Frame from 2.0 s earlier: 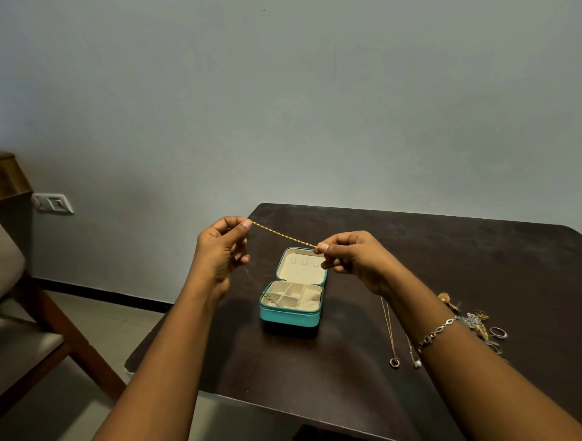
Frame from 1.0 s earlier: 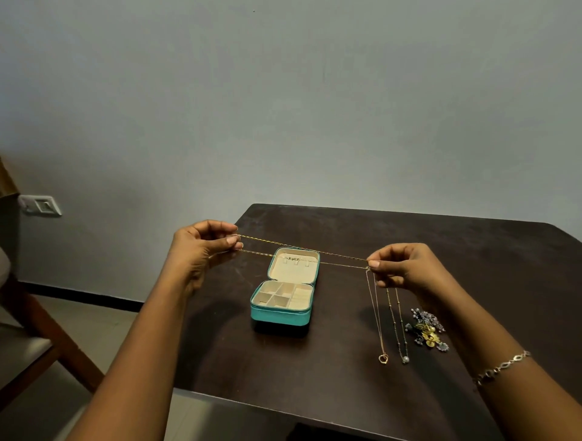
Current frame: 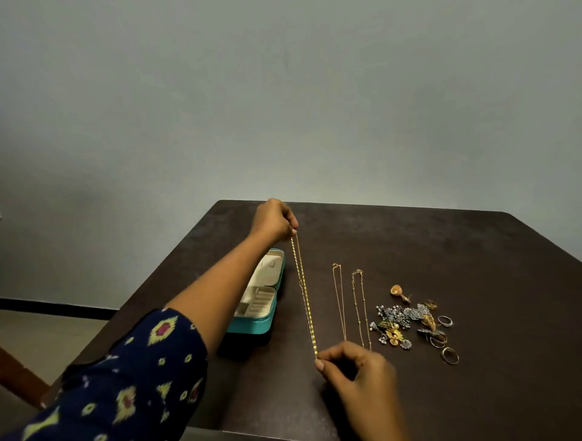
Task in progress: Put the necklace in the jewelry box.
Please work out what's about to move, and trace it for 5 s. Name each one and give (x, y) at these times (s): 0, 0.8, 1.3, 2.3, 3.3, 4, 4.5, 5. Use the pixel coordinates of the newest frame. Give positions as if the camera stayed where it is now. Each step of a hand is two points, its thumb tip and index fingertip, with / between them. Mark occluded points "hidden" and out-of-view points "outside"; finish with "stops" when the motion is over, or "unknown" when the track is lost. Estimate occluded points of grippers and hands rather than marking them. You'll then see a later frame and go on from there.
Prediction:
twisted gold chain necklace: (305, 296) (321, 289) (369, 293) stops
beaded gold necklace with pearl pendant: (361, 309) (361, 309) (361, 309) (372, 314) (378, 308) (406, 352) (407, 345) (406, 344)
left hand: (287, 230)/(294, 229) (310, 259)/(316, 266) (323, 249)/(322, 249) (354, 268)/(353, 264) (348, 243)/(353, 249) (345, 282)/(354, 275) (380, 306)/(380, 293) (398, 320)/(390, 291)
right hand: (311, 364)/(314, 371) (299, 381)/(311, 376) (315, 364)/(316, 360) (372, 374)/(368, 369) (375, 368)/(384, 374) (427, 313)/(411, 316) (407, 344)/(390, 298) (409, 342)/(388, 308)

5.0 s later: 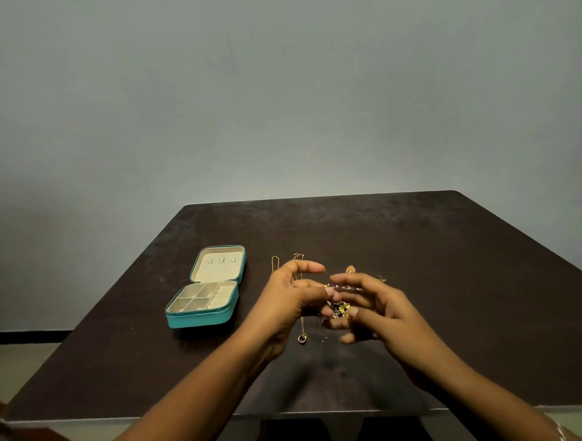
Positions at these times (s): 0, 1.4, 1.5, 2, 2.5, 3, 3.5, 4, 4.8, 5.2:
teal jewelry box: (207, 288) (207, 288) (207, 288) (207, 288) (213, 289) (216, 290) (220, 296) stops
beaded gold necklace with pearl pendant: (330, 309) (330, 282) (329, 282) (351, 308) (360, 316) (338, 332) (249, 275) (210, 270) stops
left hand: (335, 293)/(329, 269) (314, 259)/(323, 269) (312, 261)/(320, 267) (328, 296)/(333, 297) (195, 271)/(191, 267) (194, 293)/(189, 270) (194, 305)/(194, 275) (207, 302)/(207, 269) (213, 299)/(209, 269) (213, 300)/(207, 269)
right hand: (347, 312)/(325, 283) (384, 289)/(359, 286) (381, 292)/(355, 285) (371, 280)/(362, 283) (368, 291)/(361, 298) (334, 298)/(341, 311) (245, 240)/(243, 245) (200, 243)/(199, 248) (218, 267)/(211, 254) (213, 249)/(208, 240)

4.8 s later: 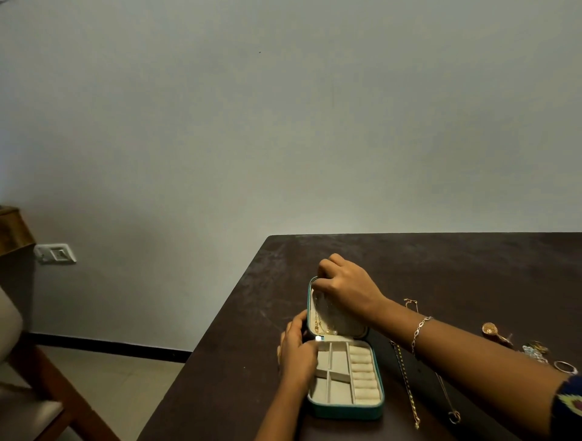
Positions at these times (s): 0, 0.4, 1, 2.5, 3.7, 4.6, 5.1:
thin gold necklace with ring pendant: (446, 394) (446, 394) (446, 394) (447, 367) (465, 356) (550, 417) (570, 396)
left hand: (321, 345)/(315, 309) (321, 346)/(314, 309) (323, 344)/(316, 308) (414, 305)/(410, 295) (406, 266)/(418, 266) (466, 323)/(490, 328) (502, 333)/(517, 337)
right hand: (327, 309)/(321, 294) (321, 288)/(317, 278) (367, 288)/(360, 284) outside outside (551, 402)/(511, 364) (542, 414)/(510, 330)

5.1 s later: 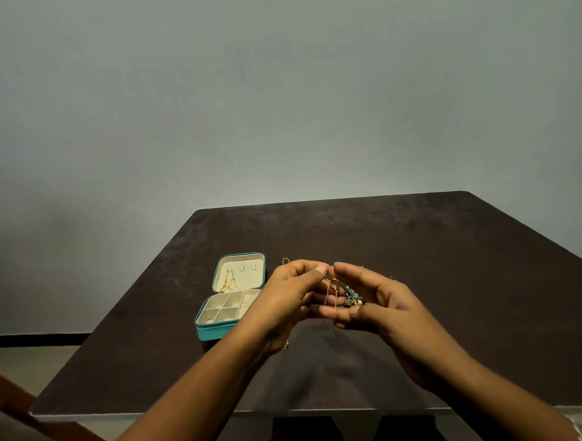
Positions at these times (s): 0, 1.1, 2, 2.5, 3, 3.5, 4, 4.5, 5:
teal jewelry box: (231, 296) (231, 296) (231, 296) (235, 299) (235, 298) (247, 303) stops
thin gold necklace with ring pendant: (332, 298) (325, 277) (386, 302) (385, 301) (360, 295) (264, 261) (245, 275) (250, 278) (250, 278)
left hand: (328, 267)/(339, 269) (293, 248)/(300, 255) (230, 248)/(235, 247) (225, 275)/(216, 279) (218, 274)/(220, 268) (215, 274)/(222, 266) stops
right hand: (331, 316)/(323, 262) (377, 291)/(354, 286) (390, 273)/(383, 285) (388, 284)/(383, 289) (352, 272)/(352, 282) (254, 235)/(250, 242) (230, 248)/(231, 255) (247, 261)/(240, 250) (247, 264)/(244, 250)

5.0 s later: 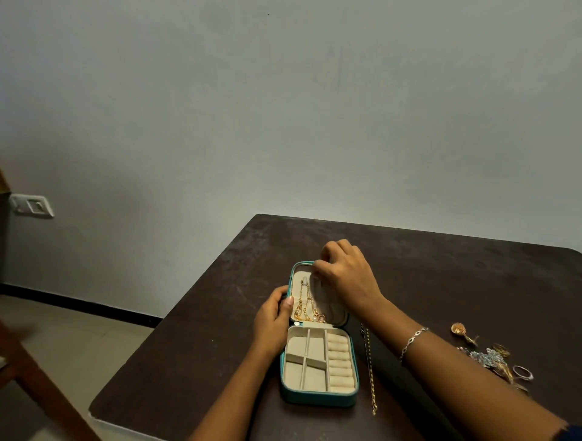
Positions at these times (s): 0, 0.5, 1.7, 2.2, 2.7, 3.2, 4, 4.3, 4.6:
twisted gold chain necklace: (368, 355) (368, 355) (370, 349) (397, 378) (420, 418) (427, 421) (429, 404) (456, 412) outside
left hand: (289, 295)/(295, 285) (290, 296)/(298, 286) (292, 298)/(292, 284) (295, 300)/(294, 285) (296, 297)/(294, 288) (380, 314)/(384, 316) (384, 305)/(382, 308) (396, 316)/(406, 317) (433, 340)/(452, 338)
right hand: (321, 289)/(321, 273) (321, 263)/(324, 254) (402, 405)/(372, 382) outside outside outside outside outside (558, 421)/(535, 413)

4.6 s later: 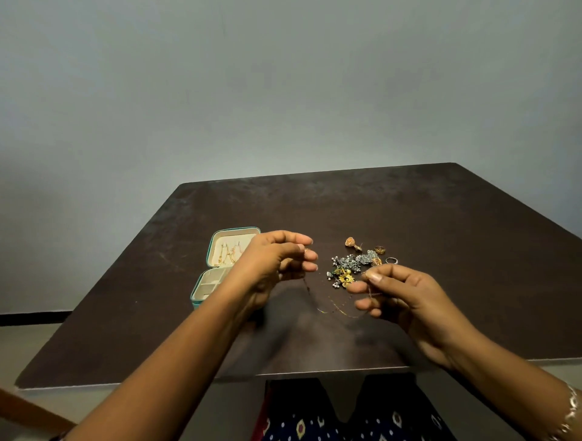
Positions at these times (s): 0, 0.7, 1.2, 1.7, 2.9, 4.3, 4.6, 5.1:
teal jewelry box: (221, 268) (221, 268) (221, 268) (221, 268) (221, 268) (271, 277) (280, 280) (280, 280)
twisted gold chain necklace: (330, 307) (342, 300) (349, 293) (346, 267) (354, 299) (354, 277) (316, 247) (284, 246)
left hand: (302, 249)/(311, 244) (344, 255)/(350, 257) (341, 243)/(359, 242) (325, 245)/(328, 246) (327, 265)/(335, 266) (245, 252)/(249, 239) (253, 249)/(257, 240) (257, 249)/(260, 238)
right hand: (370, 278)/(362, 279) (360, 300)/(339, 267) (354, 307)/(347, 302) (401, 274)/(381, 269) (375, 259)/(367, 266) (368, 254)/(352, 256) (316, 219)/(310, 226) (284, 217)/(279, 226)

